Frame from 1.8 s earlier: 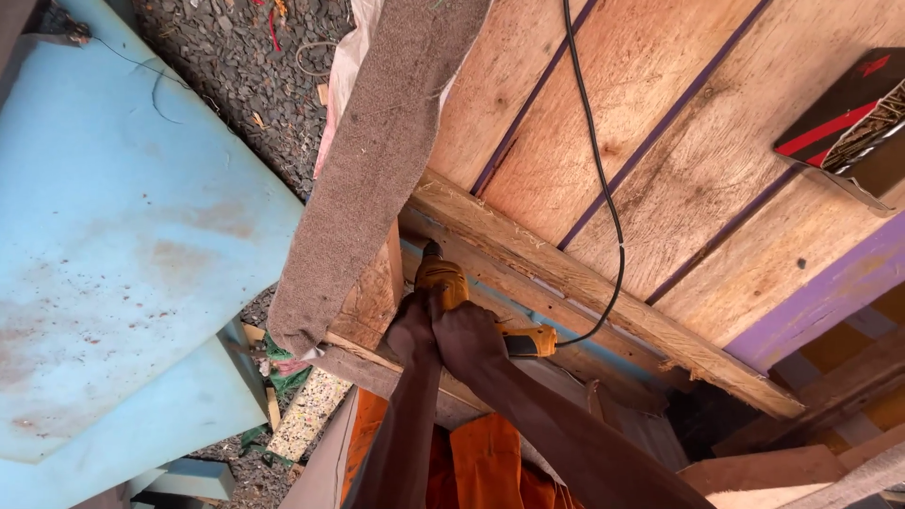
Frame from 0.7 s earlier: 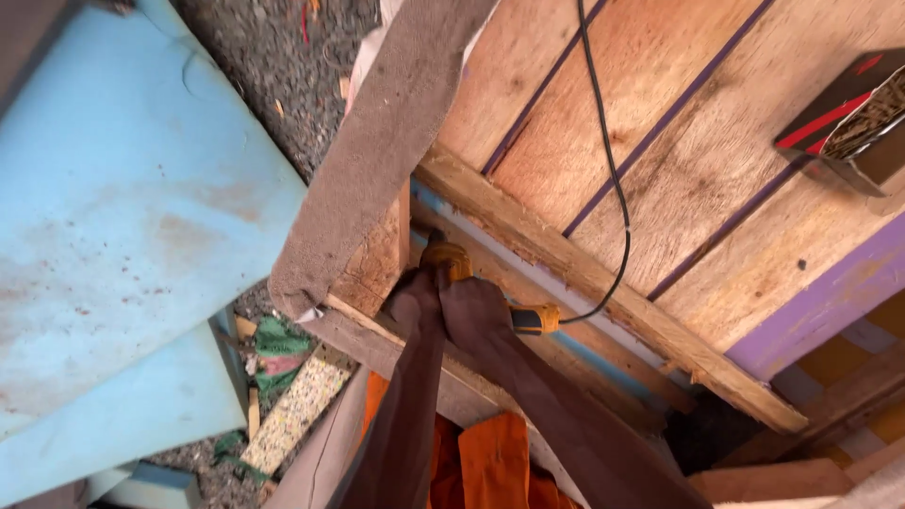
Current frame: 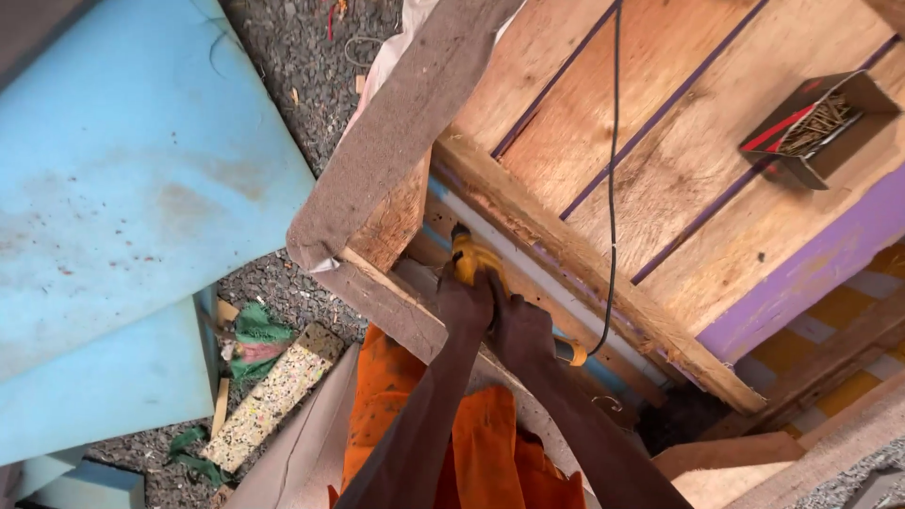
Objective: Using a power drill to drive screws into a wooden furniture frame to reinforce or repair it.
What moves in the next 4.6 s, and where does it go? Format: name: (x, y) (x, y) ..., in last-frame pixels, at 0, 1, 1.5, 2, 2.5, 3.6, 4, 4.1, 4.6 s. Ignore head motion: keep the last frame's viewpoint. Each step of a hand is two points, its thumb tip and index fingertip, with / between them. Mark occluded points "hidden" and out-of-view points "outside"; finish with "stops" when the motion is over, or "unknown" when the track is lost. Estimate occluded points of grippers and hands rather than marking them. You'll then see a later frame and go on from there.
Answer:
yellow corded power drill: (478, 264) (469, 216) (465, 213) (456, 211) (467, 221) (463, 219) (465, 227) (465, 221) (470, 231)
left hand: (482, 267)/(457, 262) (473, 214)/(457, 220) (467, 210)/(452, 218) (463, 210)/(451, 224) (454, 216)/(452, 227) (461, 217)/(454, 237) (468, 223)/(456, 232) (471, 225)/(459, 234) (472, 235)/(464, 243)
right hand: (496, 326)/(496, 272) (479, 271)/(484, 268) (479, 269)/(485, 268) (478, 275)/(485, 267) (497, 293)/(488, 237) (441, 264)/(455, 250) (440, 267)/(456, 258) (442, 267)/(455, 263) (450, 275)/(460, 271)

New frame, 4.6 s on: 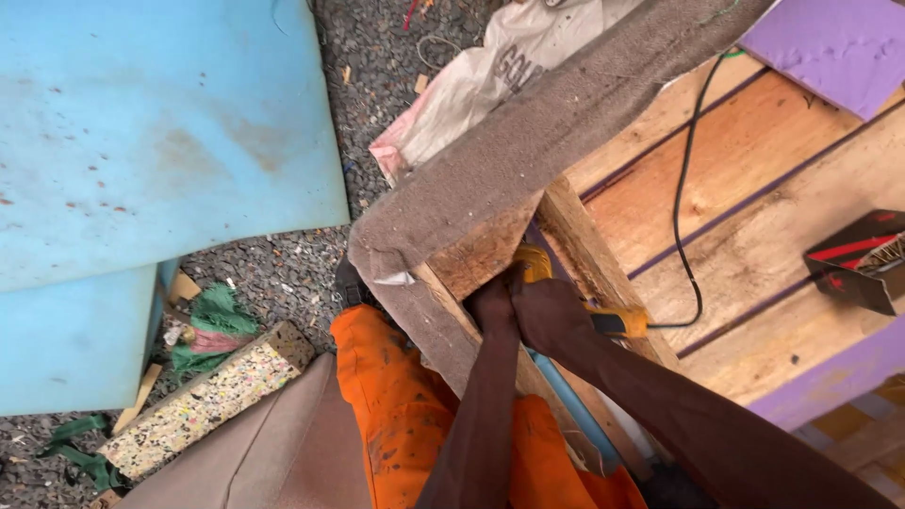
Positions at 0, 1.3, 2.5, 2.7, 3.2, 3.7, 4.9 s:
yellow corded power drill: (533, 267) (545, 256) (540, 255) (549, 253) (536, 265) (578, 329) (705, 317)
left hand: (515, 267)/(502, 274) (526, 260)/(517, 272) (515, 249)/(518, 265) (514, 243)/(520, 254) (503, 256)/(509, 251) (528, 314)/(521, 300) (507, 240)/(502, 240)
right hand: (529, 315)/(540, 312) (538, 295)/(550, 296) (549, 298)/(564, 297) (548, 300)/(560, 302) (539, 319)/(546, 322) (588, 382)/(603, 319) (724, 353)/(691, 340)

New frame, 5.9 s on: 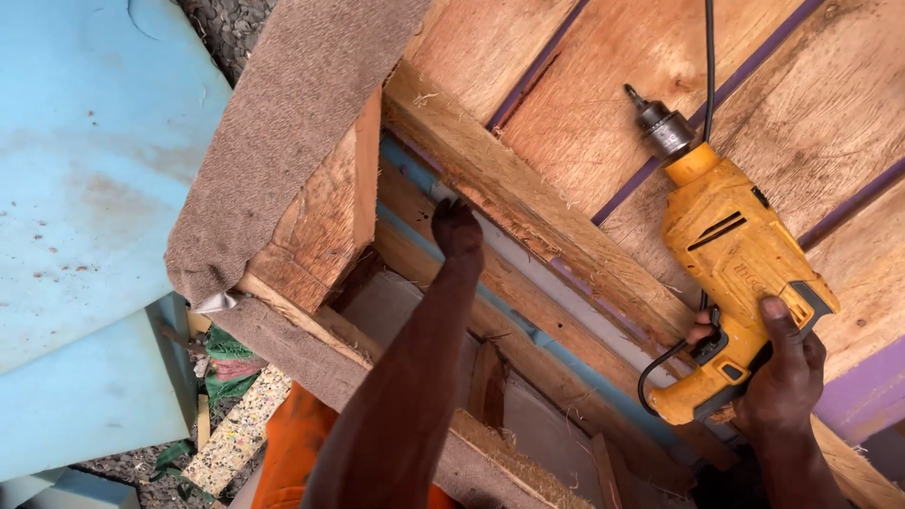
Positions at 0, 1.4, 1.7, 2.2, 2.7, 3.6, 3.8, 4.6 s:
yellow corded power drill: (735, 247) (729, 241) (734, 245) (743, 245) (754, 246) (769, 259) (771, 260) (777, 253)
left hand: (445, 207)/(441, 205) (468, 202)/(466, 212) (492, 230)/(491, 228) (495, 235)/(476, 228) (502, 239)/(497, 220) (487, 285)/(507, 239) (480, 273)/(507, 237) (480, 292)/(503, 256)
right hand: (763, 301)/(729, 300) (754, 295)/(718, 281) (764, 296)/(729, 304) (772, 295)/(739, 291) (779, 294)/(749, 290) (798, 305)/(769, 303) stops

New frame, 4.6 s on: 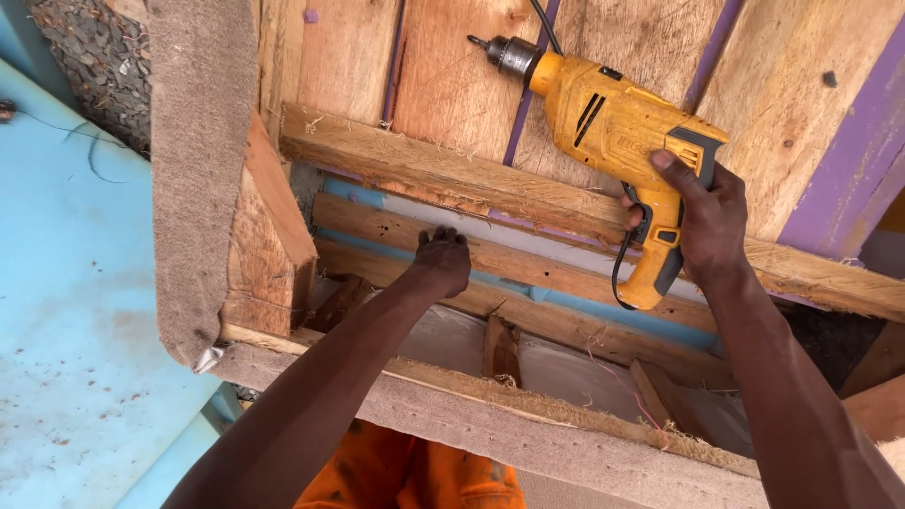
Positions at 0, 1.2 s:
yellow corded power drill: (619, 127) (719, 117)
left hand: (448, 278)/(459, 240) outside
right hand: (650, 156)/(641, 171) (736, 144)/(713, 143)

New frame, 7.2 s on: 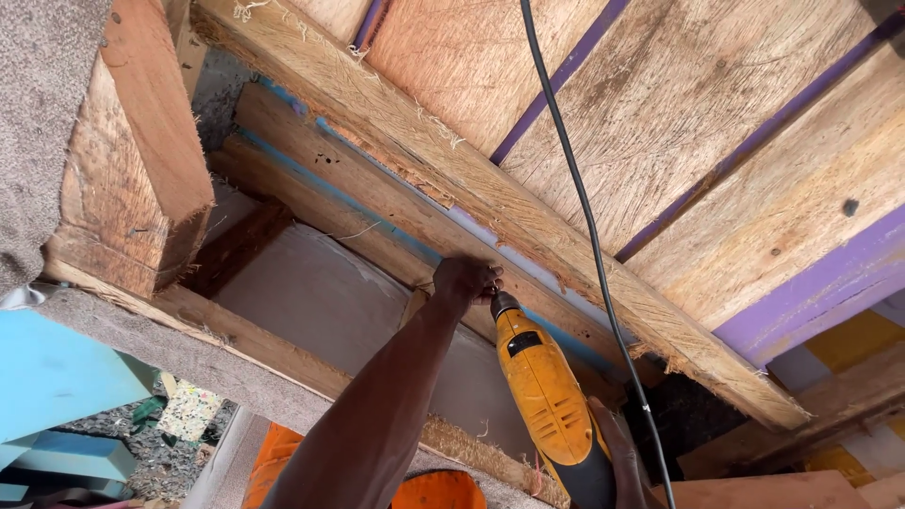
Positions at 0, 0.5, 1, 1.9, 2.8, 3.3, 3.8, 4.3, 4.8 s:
yellow corded power drill: hidden hidden (536, 409) (541, 402) (529, 394) (520, 394) (551, 383) (556, 379) (558, 368)
left hand: (499, 264)/(492, 274) (528, 284)/(515, 312) (533, 320)/(534, 327) (527, 322)/(530, 328) (521, 312)/(521, 319) (512, 336)/(513, 321) (564, 375)/(531, 353) (574, 374)/(527, 386) (574, 371)/(526, 375)

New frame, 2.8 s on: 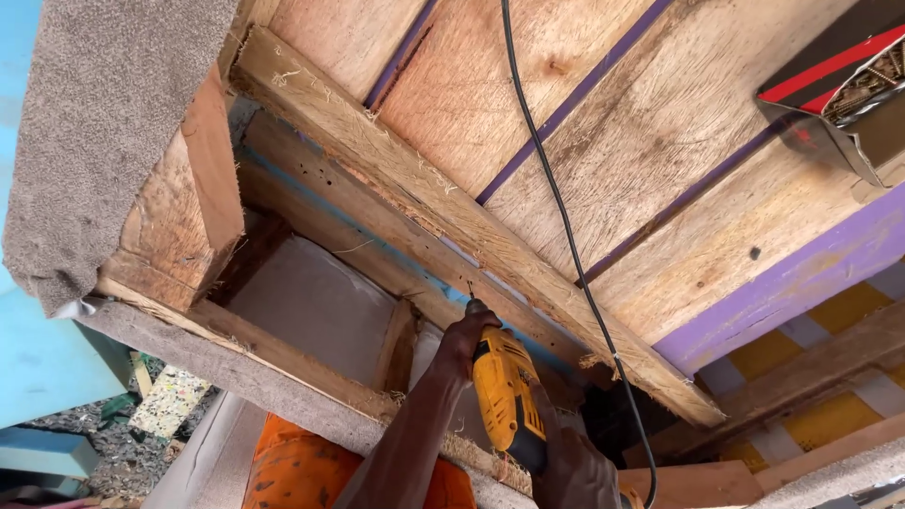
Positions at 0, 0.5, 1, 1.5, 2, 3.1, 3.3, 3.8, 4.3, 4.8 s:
yellow corded power drill: (505, 392) (497, 392) (524, 382) (528, 379) (530, 370) (529, 364) (534, 370) (494, 386) (509, 371) (516, 377)
left hand: (500, 321)/(500, 326) (492, 341)/(492, 328) (535, 376)/(508, 358) (543, 375)/(504, 385) (543, 373)/(503, 375) (515, 333)/(477, 329) (534, 348)/(484, 343) (509, 380)/(481, 386) (537, 383)/(501, 386) (549, 386)/(523, 388)
right hand: (537, 456)/(538, 385) (539, 450)/(521, 379) (544, 446)/(541, 439) (519, 461)/(548, 385) (522, 452)/(544, 384) (520, 414)/(534, 376) (533, 434)/(535, 400) (464, 450)/(500, 397) (474, 442)/(517, 387) (465, 447)/(512, 388)

